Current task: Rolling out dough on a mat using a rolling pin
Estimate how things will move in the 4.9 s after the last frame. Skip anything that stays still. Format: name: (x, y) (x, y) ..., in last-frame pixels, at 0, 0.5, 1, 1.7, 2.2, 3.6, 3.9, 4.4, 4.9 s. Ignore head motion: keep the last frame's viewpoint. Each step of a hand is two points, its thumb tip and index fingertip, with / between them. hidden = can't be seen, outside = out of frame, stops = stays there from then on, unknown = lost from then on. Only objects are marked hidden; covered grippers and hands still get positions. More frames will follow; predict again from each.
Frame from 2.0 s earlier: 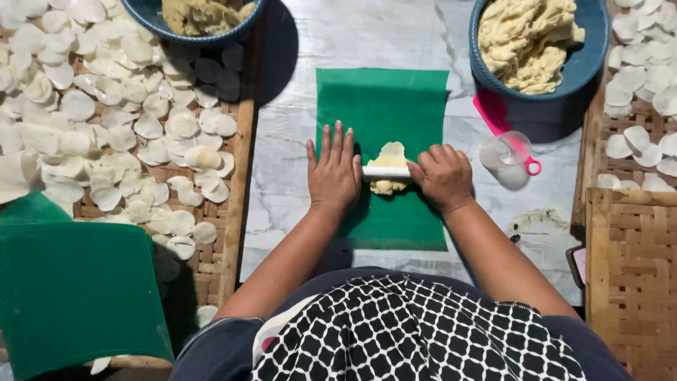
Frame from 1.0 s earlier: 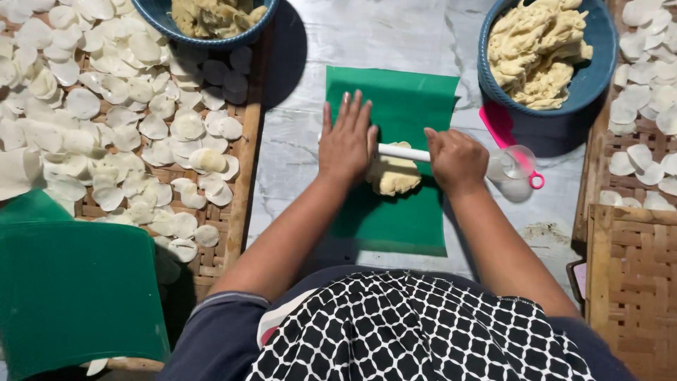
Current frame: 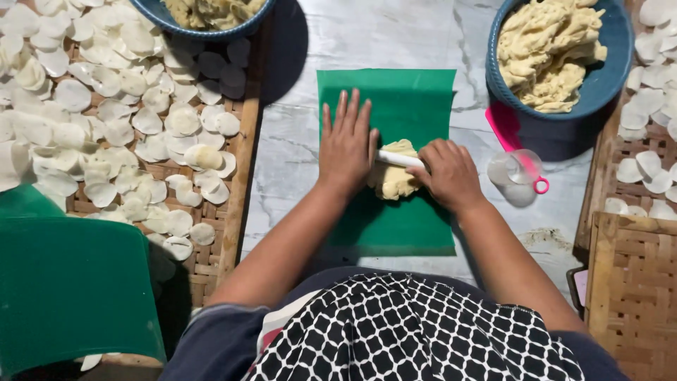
white rolling pin: (396, 159) (388, 182) (385, 175) (399, 184) (394, 172) (393, 188) (394, 188) (392, 179) (392, 180)
flattened piece of pale dough: (397, 170) (395, 181) (394, 189) (392, 196) (391, 191) (391, 191) (391, 192) (392, 189) (398, 190)
left hand: (379, 130)/(371, 102) (361, 179)/(357, 154) (348, 149)/(338, 115) (367, 172)/(369, 145) (370, 129)/(358, 93) (370, 144)/(357, 109) (370, 151)/(359, 116) (366, 152)/(365, 120) (394, 176)/(381, 137)
right hand: (409, 170)/(423, 159) (411, 186)/(418, 180) (402, 139)/(417, 124) (424, 196)/(426, 168) (418, 151)/(430, 120) (415, 151)/(438, 122) (412, 165)/(431, 134) (422, 159)/(431, 176) (416, 164)/(431, 177)

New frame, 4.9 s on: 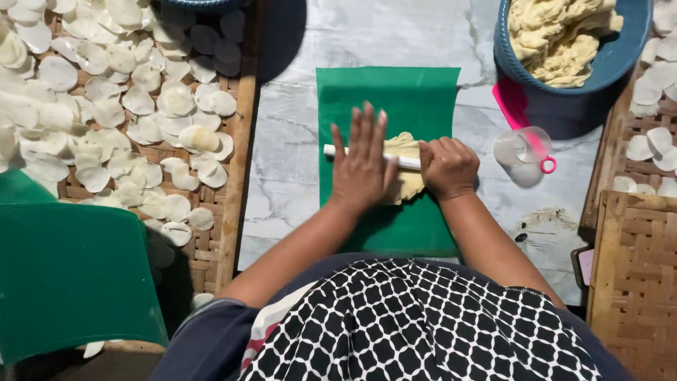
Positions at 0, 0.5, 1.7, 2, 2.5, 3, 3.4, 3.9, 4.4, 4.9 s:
white rolling pin: (396, 160) (397, 156) (404, 147) (401, 151) (402, 146) (400, 137) (397, 158) (402, 155) (400, 157) (395, 144)
flattened piece of pale dough: (402, 169) (405, 169) (388, 165) (390, 165) (391, 159) (388, 158) (389, 159) (395, 158) (390, 157) (383, 162)
left hand: (398, 155)/(384, 114) (390, 180)/(391, 139) (365, 125)/(362, 89) (364, 137)/(363, 102) (360, 128)/(358, 88) (370, 139)/(374, 128) (369, 161)/(375, 147) (379, 134)/(370, 98) (393, 185)/(393, 156) (381, 194)/(391, 173)
right hand: (420, 143)/(435, 157) (426, 125)/(433, 138) (407, 144)/(418, 109) (409, 156)/(427, 121) (409, 153)/(428, 117) (417, 149)/(423, 134) (418, 168)/(413, 149) (405, 159)/(428, 127) (387, 172)/(399, 139) (387, 105)/(402, 77)

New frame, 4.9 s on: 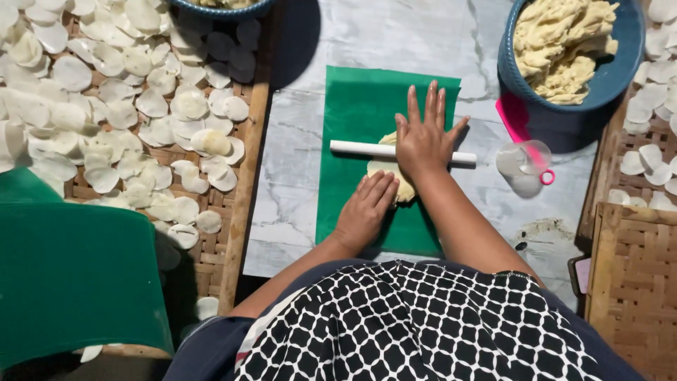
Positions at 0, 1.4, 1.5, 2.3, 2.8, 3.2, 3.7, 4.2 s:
white rolling pin: (403, 152) (399, 147) (397, 146) (399, 151) (404, 132) (403, 118) (403, 134) (399, 118)
flattened piece of pale dough: (391, 170) (394, 168) (393, 170) (395, 162) (397, 162) (396, 158) stops
left hand: (388, 201)/(398, 181) (369, 131)/(364, 99) (368, 125)/(364, 91) (376, 136)/(363, 95) (374, 131)/(386, 114) (379, 87)/(382, 52) (375, 122)/(371, 86) (378, 113)/(373, 82)
right hand: (396, 115)/(411, 88) (411, 143)/(423, 115) (411, 137)/(421, 109) (413, 158)/(427, 129) (428, 144)/(430, 119) (421, 98)/(438, 72) (420, 142)/(440, 108) (420, 125)/(438, 93)

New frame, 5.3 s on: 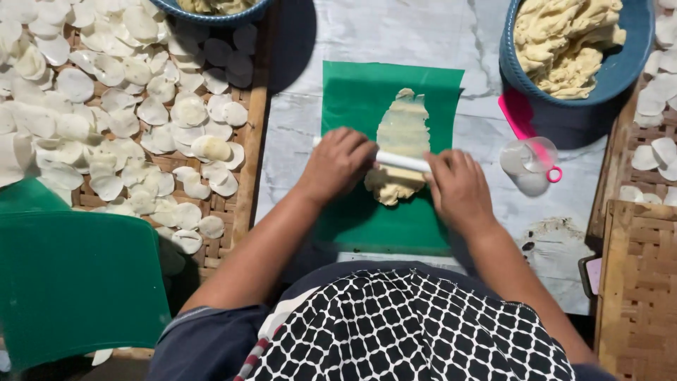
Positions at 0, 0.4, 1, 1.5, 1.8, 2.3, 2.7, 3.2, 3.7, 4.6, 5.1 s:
white rolling pin: (389, 159) (398, 180) (396, 168) (397, 166) (401, 158) (405, 158) (404, 151) (401, 145) (404, 126) (402, 135) (396, 154)
flattened piece of pale dough: (400, 148) (403, 147) (403, 148) (403, 148) (402, 144) (401, 140) (402, 140) (391, 142) (393, 145) (386, 152) (392, 153)
left hand: (375, 164)/(373, 148) (378, 142)/(380, 134) (361, 109)/(373, 61) (387, 110)/(387, 80) (375, 120)/(378, 92) (388, 111)/(384, 80) (375, 112)/(379, 77) (396, 197)/(402, 178) (389, 199)/(402, 182) (387, 203)/(397, 188) (347, 161)/(352, 143)
right hand: (426, 179)/(426, 159) (438, 182)/(441, 184) (452, 168)/(448, 146) (432, 156)/(441, 163) (445, 145)/(449, 155) (442, 136)/(448, 147) (448, 127)/(451, 138) (396, 133)/(407, 112) (409, 93)/(424, 54) (400, 111)/(422, 75) (413, 164)/(418, 149)

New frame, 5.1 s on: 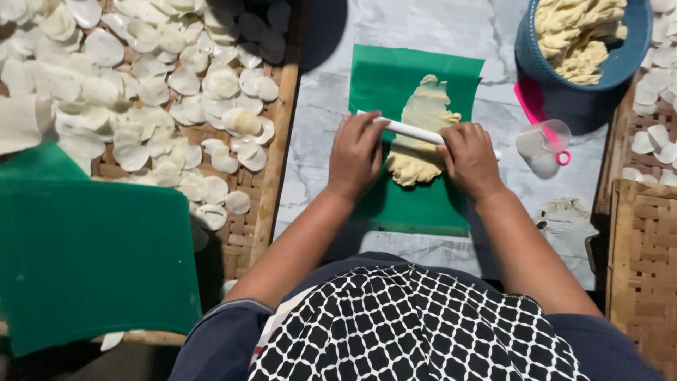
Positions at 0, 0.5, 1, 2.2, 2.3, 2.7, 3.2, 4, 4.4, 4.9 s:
white rolling pin: (425, 135) (413, 160) (407, 155) (416, 149) (417, 150) (419, 159) (413, 153) (437, 161) (435, 157) (429, 133)
flattened piece of pale dough: (422, 134) (421, 132) (421, 133) (431, 139) (430, 141) (428, 148) (424, 146) (437, 150) (435, 149) (426, 150)
green plastic mat: (411, 141) (412, 139) (415, 140) (422, 143) (421, 146) (419, 154) (418, 153) (422, 157) stops
left hand: (380, 140)/(388, 122) (357, 146)/(347, 111) (353, 128)/(335, 102) (372, 121)/(358, 97) (377, 131)/(365, 106) (378, 154)/(373, 125) (380, 130)/(365, 101) (420, 153)/(423, 126) (413, 155)/(414, 123) (409, 100)/(410, 62)
right hand: (438, 148)/(442, 134) (417, 165)/(421, 156) (402, 135)/(417, 142) (414, 129)/(428, 138) (418, 132)/(431, 140) (416, 141)/(432, 147) (427, 121)/(437, 126) (461, 170)/(479, 143) (442, 172)/(468, 143) (444, 112)/(462, 82)

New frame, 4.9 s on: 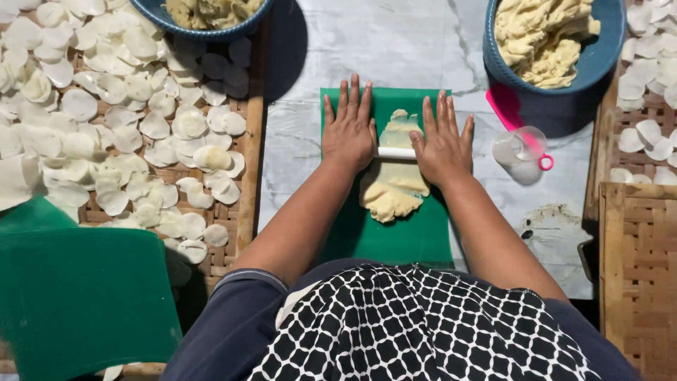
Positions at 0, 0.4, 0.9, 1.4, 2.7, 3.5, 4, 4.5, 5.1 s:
white rolling pin: (397, 152) (395, 152) (398, 166) (396, 136) (384, 192) (382, 178) (384, 184) (384, 181) (382, 173)
left hand: (373, 122)/(370, 85) (372, 108)/(361, 70) (372, 170)/(365, 141) (366, 105)/(358, 70) (354, 196)/(347, 175) (380, 221)/(381, 202) (361, 191)/(357, 175) (356, 188)/(355, 176) (372, 223)/(381, 205)
right hand: (409, 131)/(426, 99) (405, 122)/(429, 83) (416, 187)/(433, 153) (413, 117)/(421, 88) (396, 193)/(387, 173) (395, 185)/(388, 173) (392, 184)/(383, 174) (394, 186)/(385, 172) (376, 170)/(373, 143)

